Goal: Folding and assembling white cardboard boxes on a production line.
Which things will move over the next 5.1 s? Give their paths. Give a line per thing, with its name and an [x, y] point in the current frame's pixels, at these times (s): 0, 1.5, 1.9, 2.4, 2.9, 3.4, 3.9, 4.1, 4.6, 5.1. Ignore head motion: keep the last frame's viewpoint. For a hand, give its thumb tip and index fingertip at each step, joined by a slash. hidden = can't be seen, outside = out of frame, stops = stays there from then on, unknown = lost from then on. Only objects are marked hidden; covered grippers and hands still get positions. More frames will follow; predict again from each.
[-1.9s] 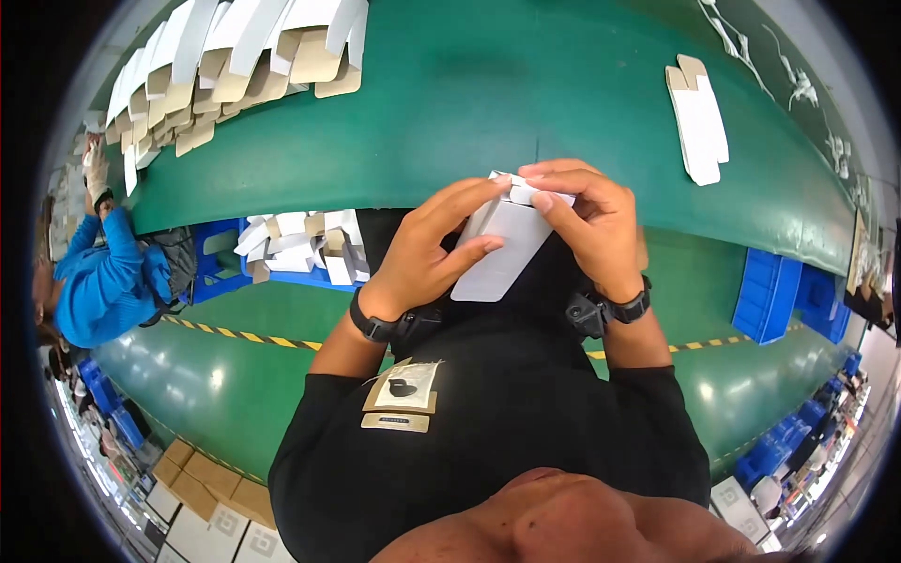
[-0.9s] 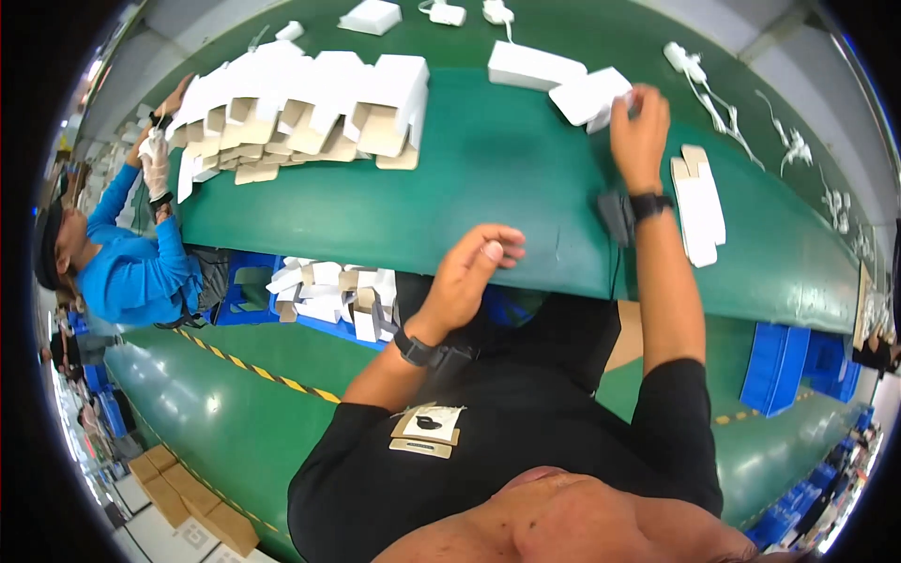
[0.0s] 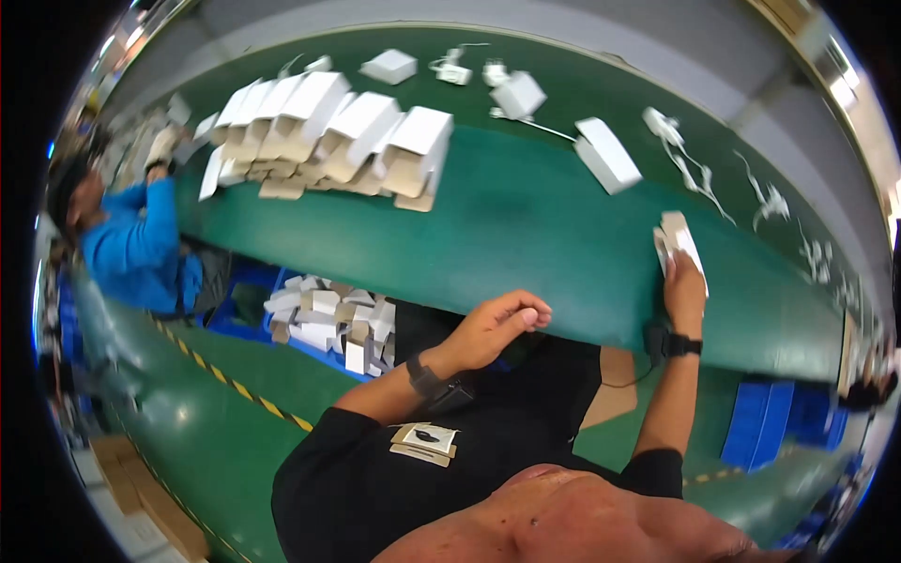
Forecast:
white cardboard box: [680, 246] [567, 354] [551, 359] [538, 345] [574, 142] [582, 143] [582, 131] stops
white cardboard box: hidden hidden hidden hidden hidden hidden [684, 261] [684, 253] [538, 327] [547, 343]
left hand: [538, 322]/[550, 317] [534, 341]/[516, 277] [537, 357]/[530, 283] [527, 344]/[525, 298] [499, 280]/[504, 269] [506, 299]/[509, 290] [497, 288]/[501, 287] [479, 272]/[488, 261] [496, 328]/[523, 283] [522, 330]/[523, 270]
right hand: [672, 262]/[677, 253] [561, 346]/[557, 314] [554, 336]/[548, 325] [543, 344]/[534, 322] [611, 136]/[609, 131] [614, 174]/[621, 165] [664, 287]/[675, 284] [671, 267]/[673, 260] [569, 334]/[572, 316] [577, 344]/[587, 312]

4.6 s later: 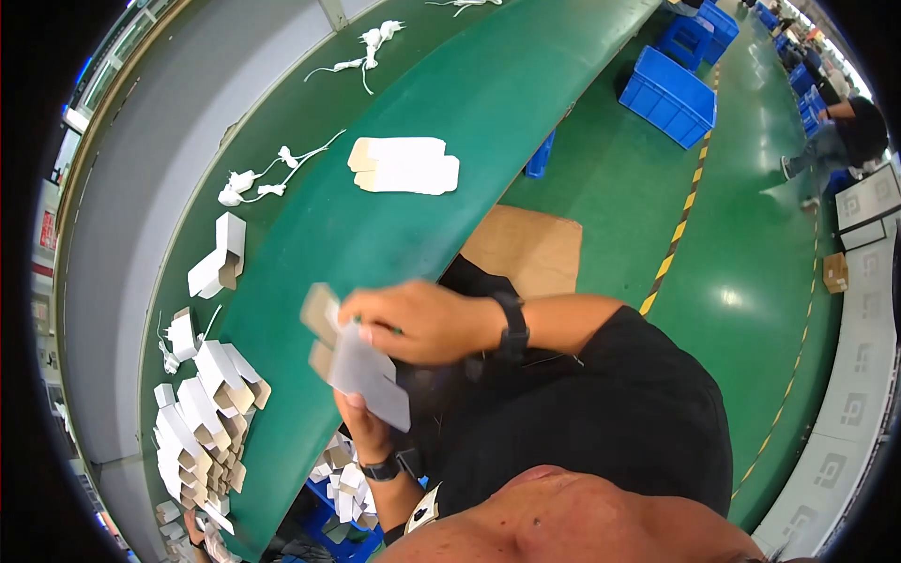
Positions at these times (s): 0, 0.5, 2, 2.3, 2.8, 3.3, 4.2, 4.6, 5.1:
white cardboard box: [360, 363] [382, 367] [427, 380] [468, 337] [298, 163] [254, 200] stops
white cardboard box: hidden hidden hidden hidden hidden [390, 144] [401, 316] [404, 335] [349, 357]
left hand: [349, 399]/[347, 339] [363, 375]/[334, 336] [406, 349]/[377, 325] [398, 333]/[374, 312] [347, 348]/[350, 327] [343, 346]/[355, 334] [404, 381]/[410, 318] [410, 353]/[419, 308] [388, 354]/[370, 314]
right hand: [367, 345]/[358, 330] [384, 338]/[364, 311] [419, 319]/[403, 319] [416, 318]/[387, 311] [294, 142]/[296, 140] [422, 171]/[429, 159] [413, 300]/[387, 272] [443, 322]/[443, 300] [417, 322]/[410, 308]

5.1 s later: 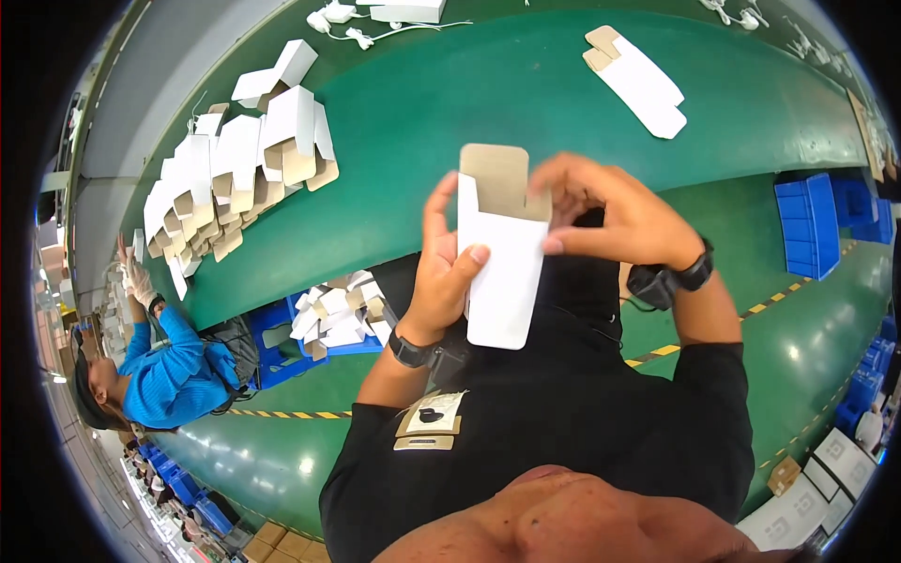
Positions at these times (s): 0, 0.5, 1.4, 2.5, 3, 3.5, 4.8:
white cardboard box: [501, 253] [473, 259] [459, 248] [362, 39] stops
white cardboard box: hidden hidden hidden [631, 70] [469, 133] [454, 257] [487, 272]
left hand: [491, 246]/[489, 188] [480, 244]/[479, 197] [492, 264]/[486, 215] [455, 179]/[475, 177] [492, 221]/[438, 152] [414, 285]/[484, 215] [477, 251]/[464, 219]
right hand: [546, 241]/[544, 219] [527, 231]/[508, 211] [522, 229]/[508, 218] [616, 80]/[629, 58] [531, 141]/[523, 135] [468, 192]/[465, 172] [513, 245]/[498, 228]

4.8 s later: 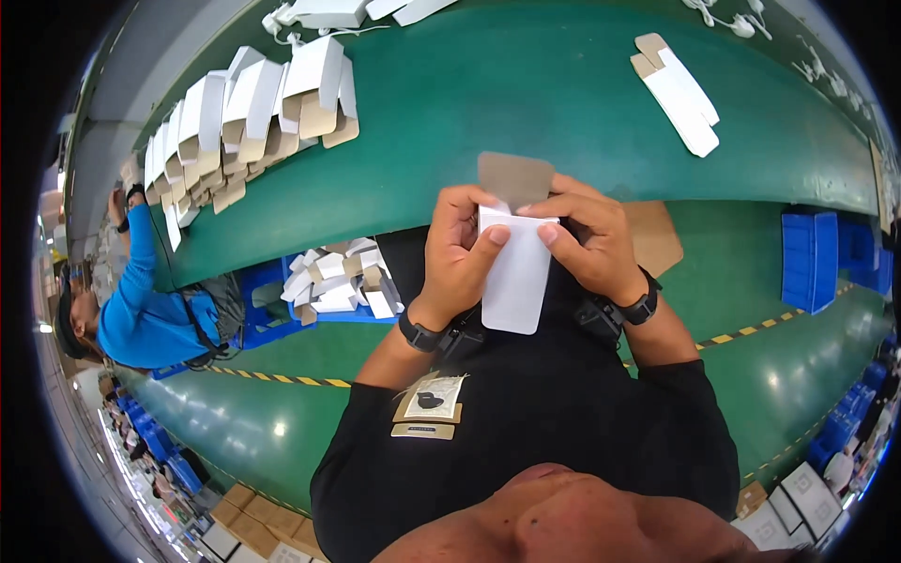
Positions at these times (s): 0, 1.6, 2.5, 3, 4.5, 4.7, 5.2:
white cardboard box: [515, 253] outside outside stops
white cardboard box: hidden hidden [532, 126] [553, 250] [539, 258] [530, 249] outside
left hand: [506, 231]/[495, 196] [510, 156]/[518, 134] [490, 194]/[506, 114] [528, 272]/[531, 179] [542, 257]/[523, 184] [528, 240]/[516, 177] [458, 163]/[465, 137]
right hand: [544, 230]/[530, 210] outside [555, 193]/[562, 164] [585, 251]/[586, 221] [562, 214]/[552, 194] [556, 213]/[540, 191] outside

